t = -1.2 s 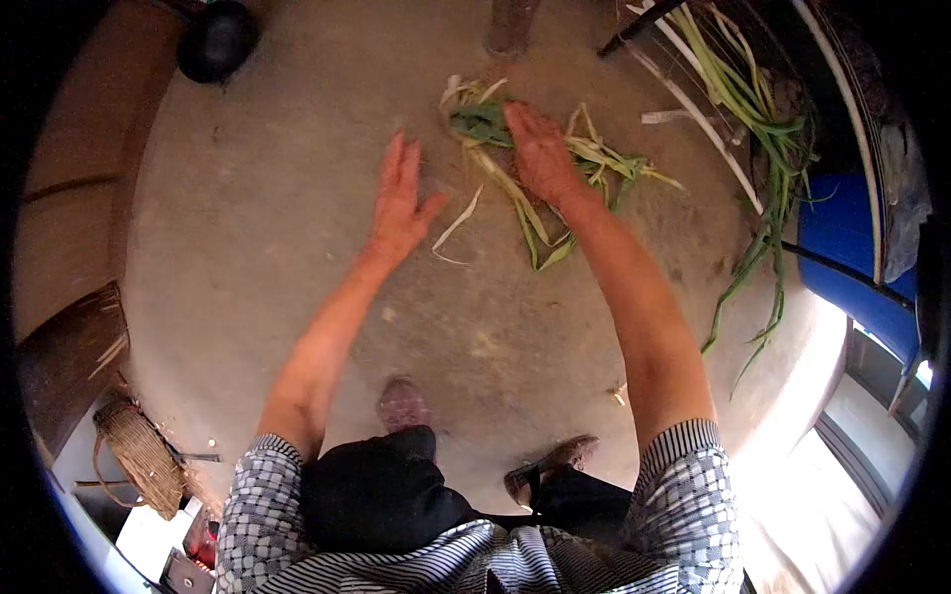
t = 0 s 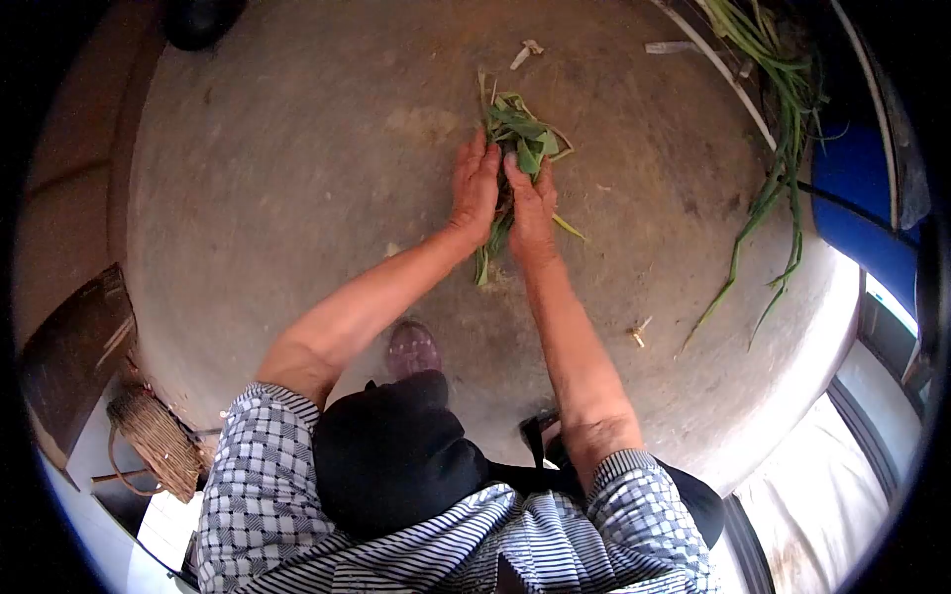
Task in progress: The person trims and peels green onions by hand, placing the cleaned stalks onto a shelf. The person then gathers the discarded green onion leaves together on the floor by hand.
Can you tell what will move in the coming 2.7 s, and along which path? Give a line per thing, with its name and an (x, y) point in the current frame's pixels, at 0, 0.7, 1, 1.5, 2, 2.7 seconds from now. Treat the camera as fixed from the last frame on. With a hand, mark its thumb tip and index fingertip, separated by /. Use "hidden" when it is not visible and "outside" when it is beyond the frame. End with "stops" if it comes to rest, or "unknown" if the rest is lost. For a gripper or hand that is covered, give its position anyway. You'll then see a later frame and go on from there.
bunch of green onion leaves: (517, 148) (676, 325) (652, 312) (634, 217) (630, 232) (618, 249)
pale bent onion peel scrap: (525, 53) (525, 53) (542, 53) (548, 194) (555, 200) (564, 134)
left hand: (494, 146)/(488, 135) (463, 67)/(452, 39) (529, 74)/(536, 46) (493, 174)/(498, 145) (533, 229)/(546, 188) (550, 149)/(541, 150)
right hand: (510, 159)/(525, 148) (671, 313)/(684, 309) (645, 309)/(658, 306) (619, 212)/(636, 201) (616, 231)/(633, 220) (614, 244)/(614, 229)

